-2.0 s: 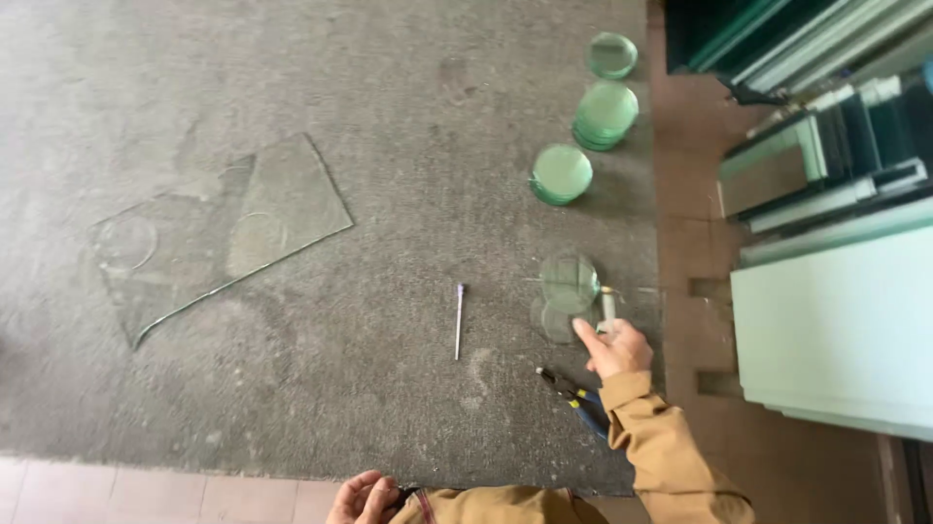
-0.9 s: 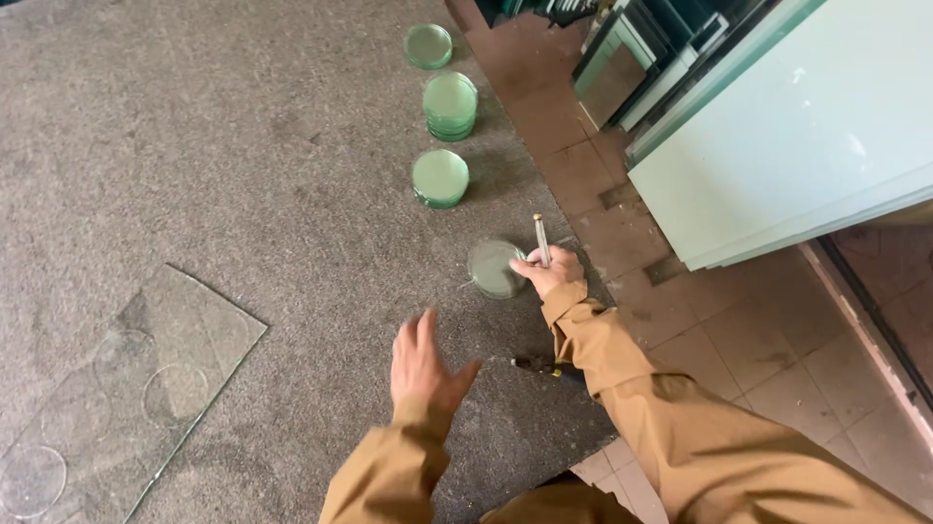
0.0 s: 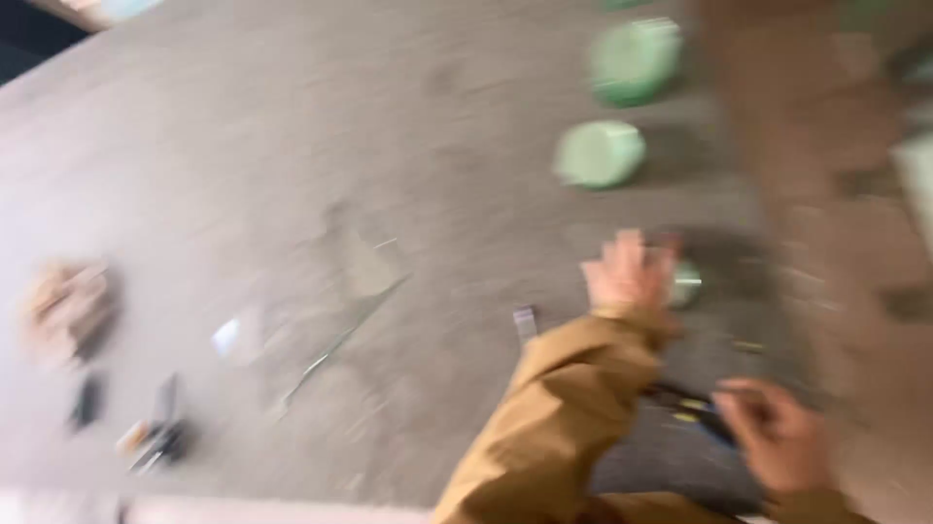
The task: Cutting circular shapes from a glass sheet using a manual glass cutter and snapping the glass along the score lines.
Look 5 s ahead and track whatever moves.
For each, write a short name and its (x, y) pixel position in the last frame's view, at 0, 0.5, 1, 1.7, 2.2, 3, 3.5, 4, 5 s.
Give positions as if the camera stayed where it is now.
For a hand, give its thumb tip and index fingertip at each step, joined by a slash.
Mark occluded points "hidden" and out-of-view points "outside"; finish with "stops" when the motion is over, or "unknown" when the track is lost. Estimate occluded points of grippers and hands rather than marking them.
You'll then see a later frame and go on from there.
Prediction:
pen-style glass cutter with brass end: (686, 348) (625, 378) (471, 414) (465, 401) (467, 405) (445, 411) (433, 379) (352, 291) (353, 335)
large glass sheet with scored circles: (313, 313) (332, 279) (333, 284) (271, 327) (297, 336) (349, 344) (350, 347) (322, 366) (362, 378)
left hand: (681, 335)/(672, 242) (299, 376)/(296, 369) (279, 343)/(288, 363) (261, 460)/(230, 398) (305, 423)/(255, 416) (308, 429)/(309, 433) (307, 438)/(307, 439) (297, 448)/(300, 449) (238, 425)/(215, 431)
right hand: (721, 401)/(720, 389) (597, 390)/(608, 392) (456, 430)/(466, 425) (451, 420)/(463, 414) (456, 425)/(465, 415) (433, 422)/(443, 429) (424, 393)/(427, 402) (351, 318)/(360, 315) (333, 328)/(345, 336)

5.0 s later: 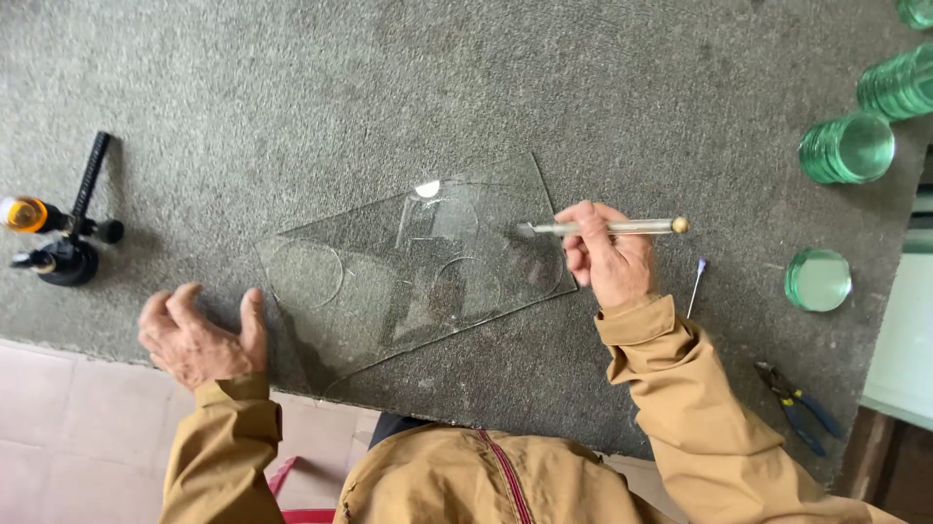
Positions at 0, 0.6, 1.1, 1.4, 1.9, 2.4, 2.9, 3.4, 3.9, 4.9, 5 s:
pen-style glass cutter with brass end: (605, 227) (512, 204) (506, 197) (504, 208) (510, 220) (510, 235) (514, 248) (523, 268) (531, 298) (542, 337) (547, 354)
left hand: (251, 290)/(197, 289) (240, 285)/(180, 282) stops
right hand: (584, 207)/(558, 222) (480, 194)/(484, 197) (471, 181)/(484, 193) (471, 187)/(483, 201) (479, 202)/(492, 216) (479, 217)/(492, 232) (485, 229)/(497, 244) (492, 248)/(504, 264) (501, 274)/(512, 289) (511, 310)/(527, 328) (517, 324)/(534, 344)

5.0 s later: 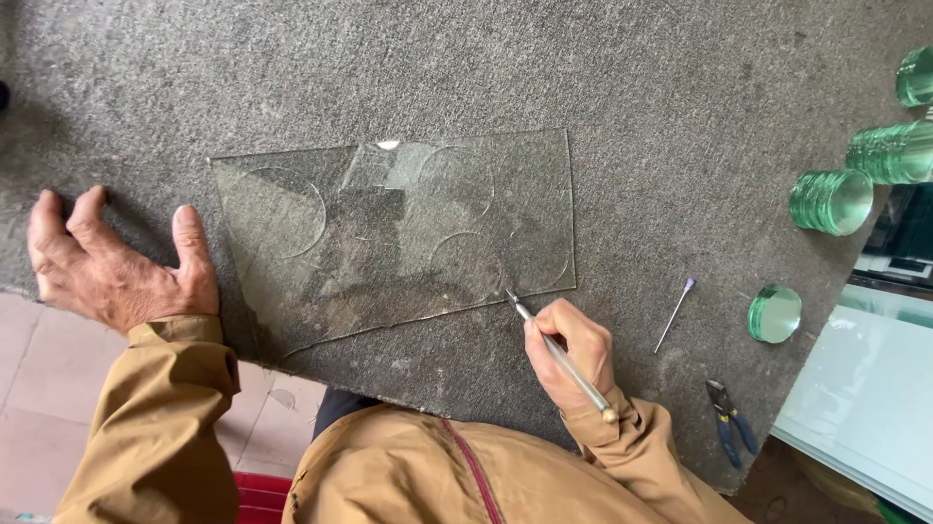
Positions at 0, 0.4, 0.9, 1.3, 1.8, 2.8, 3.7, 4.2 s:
pen-style glass cutter with brass end: (563, 358) (627, 293) (587, 238) (616, 280) (569, 323) (562, 329) (579, 305) (625, 334)
large glass sheet with scored circles: (394, 237) (394, 237) (411, 238) (407, 232) (409, 235) (442, 256) (418, 277) (378, 260)
left hand: (188, 210)/(101, 193) (388, 345)/(367, 322) (419, 323)/(418, 322) (422, 284)/(417, 285) (423, 278)/(424, 281) (489, 276)/(506, 306) (466, 322)/(481, 354) (464, 315)/(474, 325)
right hand: (532, 320)/(550, 345) (597, 295)/(585, 288) (573, 247)/(566, 262) (602, 286)/(593, 305) (553, 283)/(527, 322) (533, 287)/(531, 326) (547, 284)/(518, 281) (595, 305)/(578, 294)

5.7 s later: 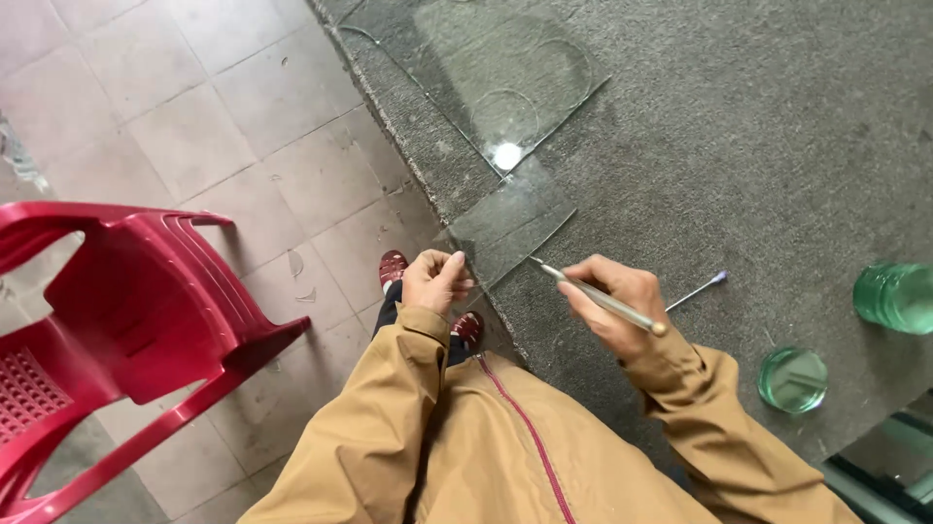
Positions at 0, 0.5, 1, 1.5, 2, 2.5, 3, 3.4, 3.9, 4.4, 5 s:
pen-style glass cutter with brass end: (601, 297) (556, 279) (553, 282) (568, 293) (563, 303) (650, 360) (598, 503) outside outside outside (769, 417)
small glass piece with scored circle: (478, 250) (469, 257) (472, 257) (464, 276) (453, 288) (578, 345) (591, 407) (582, 473) outside (692, 445) (781, 372)
small glass piece with scored circle: (532, 204) (533, 209) (534, 209) (530, 230) (518, 251) stops
left hand: (462, 253)/(456, 263) (463, 253)/(461, 261) (462, 254)/(461, 262) (453, 266)/(452, 270) (445, 284)/(444, 287) (573, 326)/(578, 303) (589, 392)/(579, 385) (580, 471)/(570, 457) (596, 510)/(586, 499) (539, 418)/(533, 405) (503, 249)/(482, 212)
right hand: (567, 280)/(560, 275) (523, 264)/(532, 264) (521, 263)/(535, 271) (558, 282)/(547, 250) (577, 302)/(538, 257) (605, 351)/(604, 364) (590, 522)/(587, 504) outside outside (612, 501)/(604, 514) (764, 389)/(747, 397)

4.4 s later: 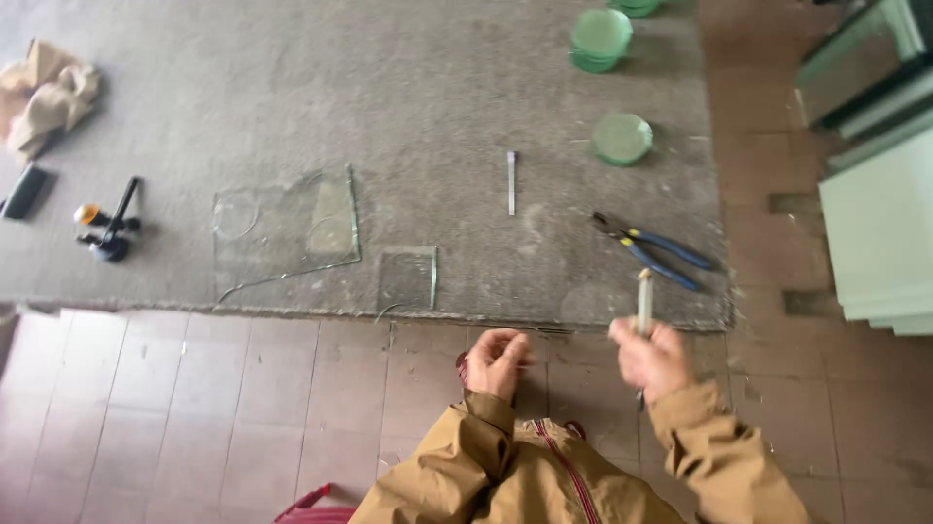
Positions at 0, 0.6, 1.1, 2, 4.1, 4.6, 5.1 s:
pen-style glass cutter with brass end: (643, 329) (667, 167) (583, 187) (545, 230) hidden (454, 391) (473, 391)
small glass piece with scored circle: (628, 237) (635, 141) (620, 130) stops
small glass piece with scored circle: (407, 279) (411, 274) (433, 281) (439, 279) hidden (374, 374) (395, 365)
left hand: (526, 336)/(521, 334) (412, 287)/(382, 286) (427, 301)/(422, 303) (436, 298)/(430, 306) unknown
right hand: (612, 321)/(620, 334) (645, 159)/(646, 174) (557, 193)/(551, 210) (523, 232)/(524, 231) (200, 274)/(194, 271) (469, 402)/(466, 400) (483, 404)/(481, 402)

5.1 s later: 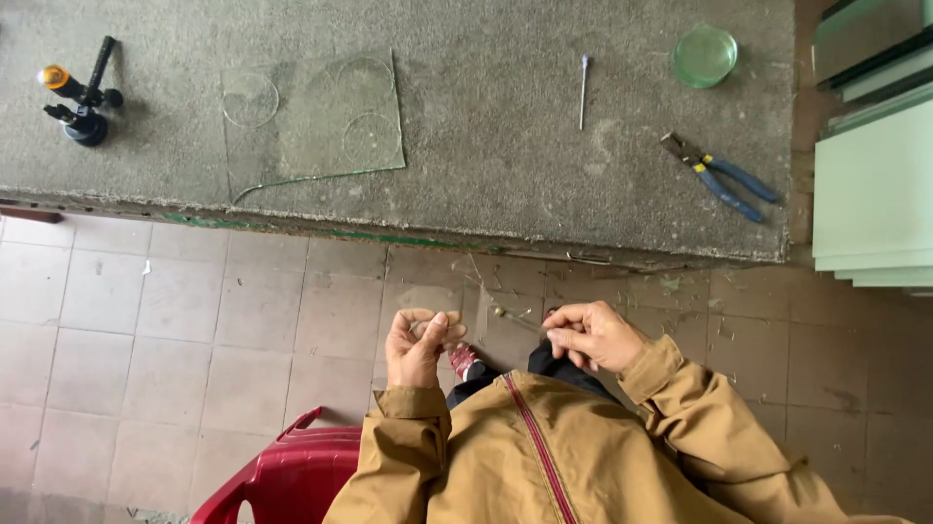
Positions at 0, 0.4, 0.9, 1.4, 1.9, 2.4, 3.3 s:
pen-style glass cutter with brass end: (534, 325) (565, 314) (554, 321) (552, 313) (557, 312) (545, 315) (591, 288)
small glass piece with scored circle: (452, 295) (461, 296) (461, 303) (461, 302) (472, 301) (469, 292) (531, 288)
left hand: (441, 314)/(427, 316) (450, 311)/(438, 315) (457, 314)/(443, 319) (464, 311)/(448, 316) (469, 308)/(454, 319) (469, 308)/(453, 316) (533, 311)/(519, 299)
right hand: (547, 338)/(540, 336) (578, 331)/(568, 322) (570, 339)/(564, 327) (566, 332)/(562, 320) (565, 329)/(560, 319) (561, 329)/(557, 323) (554, 296)/(559, 305)

